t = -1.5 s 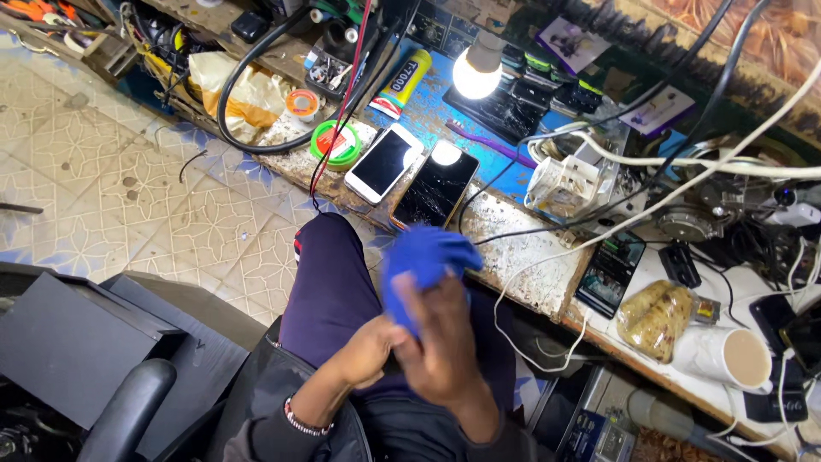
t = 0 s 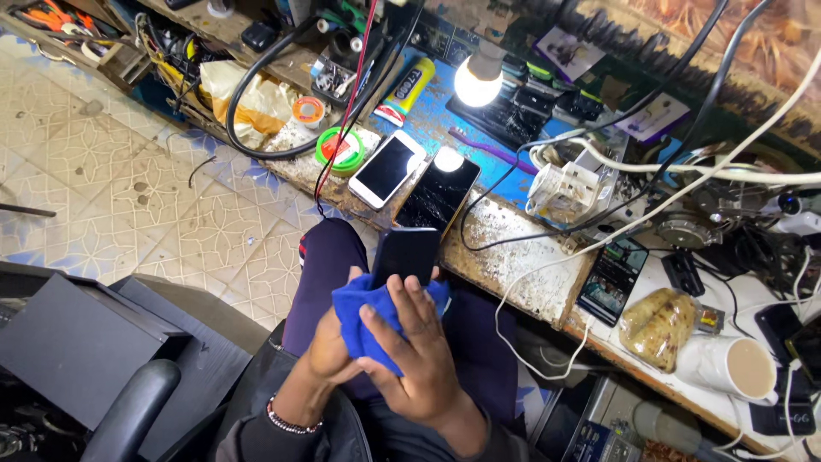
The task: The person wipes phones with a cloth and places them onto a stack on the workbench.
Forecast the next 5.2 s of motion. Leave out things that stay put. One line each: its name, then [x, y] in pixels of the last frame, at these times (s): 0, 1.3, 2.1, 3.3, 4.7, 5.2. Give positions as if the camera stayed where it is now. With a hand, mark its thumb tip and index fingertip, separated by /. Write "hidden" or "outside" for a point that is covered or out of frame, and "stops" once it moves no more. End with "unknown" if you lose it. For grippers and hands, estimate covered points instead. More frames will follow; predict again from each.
blue cloth: [378, 318] [377, 299] [384, 282] [440, 282] [373, 296] [431, 279]
black phone with intact screen: [403, 267] [346, 259] [375, 316] [409, 322] hidden [385, 330]
left hand: [377, 312]/[382, 275] [344, 281]/[374, 246] [368, 294]/[383, 285] [412, 294]/[410, 289] [360, 347]/[358, 324] [375, 297]/[424, 307]
right hand: [369, 360]/[369, 310] [374, 332]/[392, 284] [382, 314]/[397, 272] [427, 303]/[448, 259] [336, 336]/[373, 257] [423, 267]/[462, 230]

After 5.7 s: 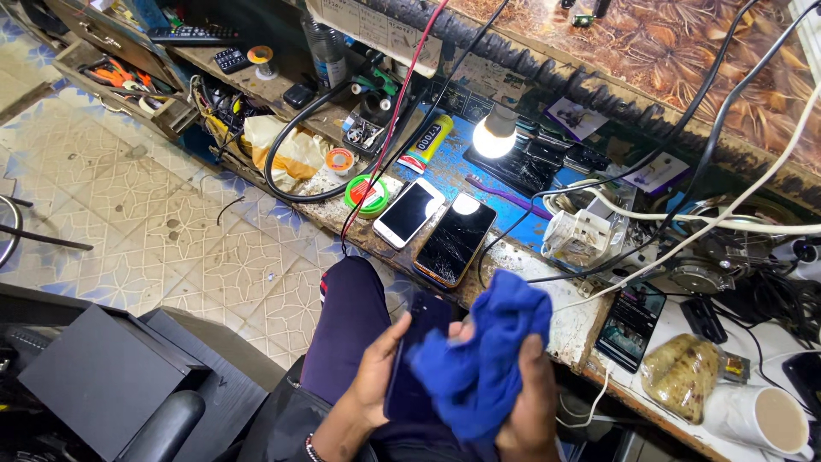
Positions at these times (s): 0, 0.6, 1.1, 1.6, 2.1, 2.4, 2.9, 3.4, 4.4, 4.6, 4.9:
blue cloth: [485, 357] [398, 333] [384, 358] [452, 348] [427, 342] [448, 327] [493, 343] [446, 404] [450, 350] [444, 344] [458, 342]
black phone with intact screen: [418, 359] [397, 325] [379, 295] [428, 302] [430, 299] [422, 306] [406, 318] [396, 296] [479, 235] [476, 240] [473, 241]
left hand: [410, 315]/[454, 327] [384, 328]/[423, 336] [360, 293]/[404, 281] [416, 323]/[423, 293] [391, 316]/[408, 303] [420, 335]/[424, 344] [373, 307]/[407, 312] [355, 288]/[399, 279] [477, 246]/[452, 203] [474, 249]/[450, 207] [463, 232]/[439, 198]
right hand: [538, 338]/[495, 300] [387, 366]/[413, 306] [370, 387]/[399, 323] [436, 348]/[458, 317] [412, 354]/[456, 307] [435, 335]/[484, 287] [509, 317]/[499, 302] [448, 405]/[426, 341] [478, 324]/[478, 281] [470, 323]/[472, 281] [483, 323]/[479, 283]

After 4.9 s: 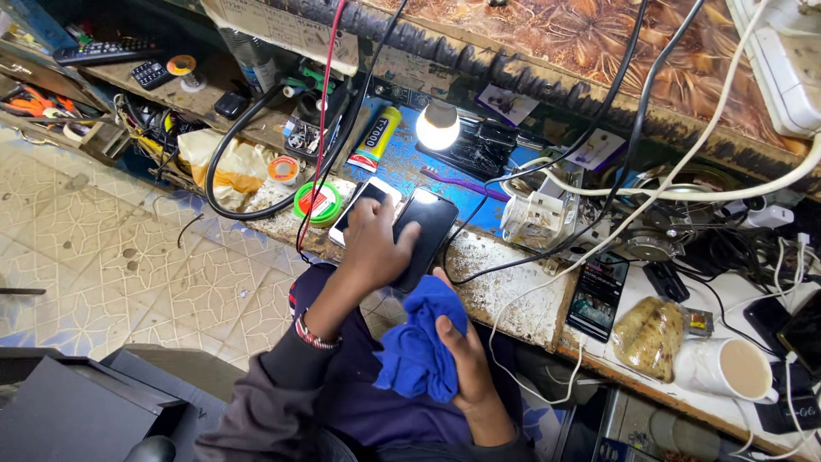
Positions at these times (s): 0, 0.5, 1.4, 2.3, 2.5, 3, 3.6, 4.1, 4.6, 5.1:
blue cloth: [422, 341] [438, 370] [420, 367] [446, 327] [399, 309] [431, 269] [430, 281] [411, 328] [415, 344] [426, 341]
black phone with cracked screen: [464, 149] [464, 149] [460, 139] [355, 248] [371, 250] [409, 334] [403, 343] [384, 327] [366, 316] [329, 327]
left hand: [417, 226]/[390, 194] [423, 153]/[426, 118] [409, 131]/[416, 103] [371, 304]/[366, 255] [380, 333]/[388, 285] [410, 396]/[425, 339] [406, 396]/[423, 337] [383, 417]/[388, 296] [378, 338]/[369, 292] [307, 302]/[374, 288]
right hand: [442, 320]/[439, 277] [457, 349]/[431, 326] [439, 344]/[420, 318] [491, 353]/[483, 299] [389, 357]/[433, 277] [429, 299]/[455, 245] [410, 308]/[442, 249] [370, 373]/[414, 294] [391, 374]/[421, 319] [400, 374]/[437, 310]

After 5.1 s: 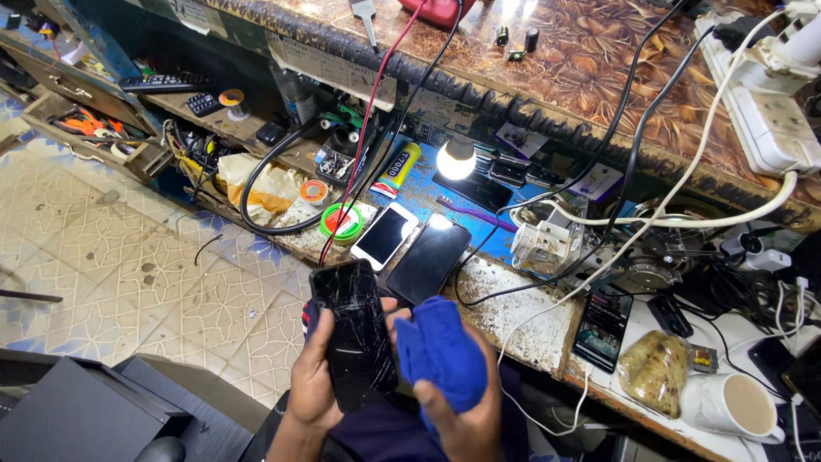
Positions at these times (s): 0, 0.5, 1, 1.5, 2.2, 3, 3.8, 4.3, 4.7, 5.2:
blue cloth: [441, 355] [384, 348] [366, 357] [402, 387] [443, 388] [462, 382] [436, 394] [435, 393] [437, 389] [442, 391]
black phone with cracked screen: [355, 334] [374, 407] [366, 324] [317, 334] [399, 363] [410, 382] [421, 261] [433, 259] stops
left hand: [334, 312]/[395, 304] [375, 407]/[387, 381] [345, 427]/[360, 409] [288, 313]/[342, 292] [345, 337]/[353, 354] [389, 369]/[362, 378] [385, 256]/[387, 271] [428, 291]/[413, 265] [430, 305]/[403, 257] [433, 206]/[421, 192]
right hand: [417, 385]/[452, 328] [374, 389]/[375, 335] [346, 411]/[346, 363] [406, 380]/[403, 350] [450, 359]/[440, 317] [468, 354]/[457, 314] [460, 358]/[448, 334] [454, 358]/[439, 336] [453, 356]/[441, 333] [458, 359]/[445, 337]

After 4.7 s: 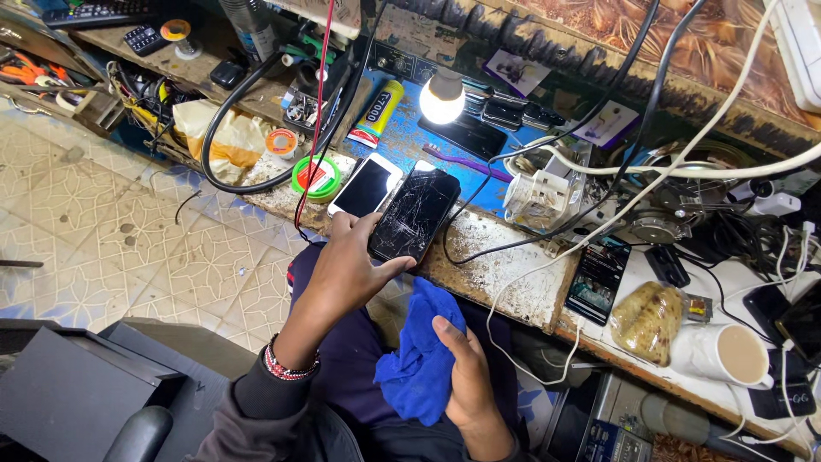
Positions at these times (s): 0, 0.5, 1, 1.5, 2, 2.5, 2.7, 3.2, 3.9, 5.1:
blue cloth: [419, 353] [426, 354] [451, 346] [450, 341] [445, 338] [444, 340] [445, 341] [446, 342] [443, 344] [429, 352]
black phone with dark red edge: [463, 133] [463, 133] [463, 133] [463, 133] [463, 133] [463, 133] [463, 133] [463, 133] [458, 133] [368, 159]
left hand: [412, 265]/[381, 213] [413, 154]/[400, 137] [422, 103]/[411, 112] [408, 99]/[405, 105] [346, 88]/[368, 70] [364, 82]/[361, 77] [381, 86]/[386, 87] [430, 111]/[442, 101] [430, 127]/[417, 128] [353, 182]/[350, 169]
right hand: [436, 320]/[424, 294] [441, 323]/[429, 297] [467, 323]/[458, 298] [468, 316]/[459, 298] [460, 310]/[450, 284] [460, 312]/[449, 293] [463, 312]/[453, 296] [464, 314]/[456, 298] [461, 314]/[453, 299] [461, 316]/[442, 294]

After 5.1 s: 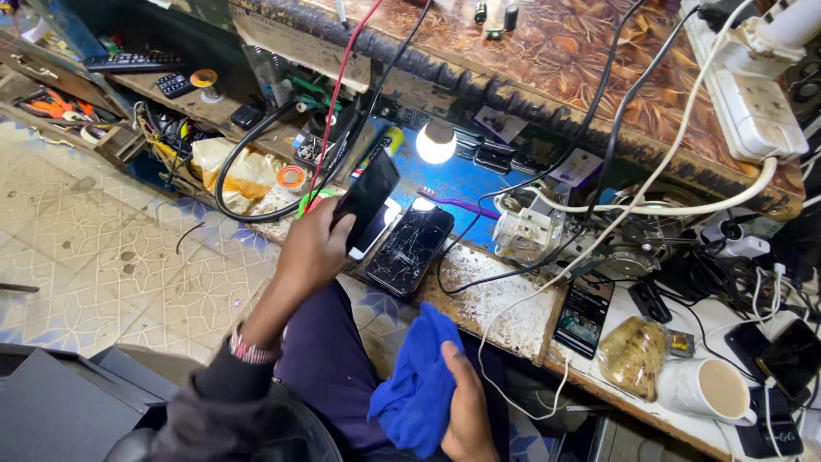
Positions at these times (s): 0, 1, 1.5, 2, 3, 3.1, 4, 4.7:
blue cloth: [416, 382] [443, 323] [367, 355] [433, 323] [410, 350] [421, 351] [340, 368] [399, 330]
black phone with dark red edge: [366, 199] [374, 252] [381, 291] [369, 317] [352, 352] [370, 356] [333, 304] [370, 365]
left hand: [351, 218]/[349, 207] [405, 428]/[425, 357] [302, 353]/[413, 306] unknown
right hand: [447, 347]/[430, 326] [426, 357]/[474, 298] [365, 428]/[363, 358] [423, 382]/[435, 307] [389, 365]/[439, 316] [409, 353]/[448, 309] [329, 424]/[363, 344] [385, 323]/[421, 278]

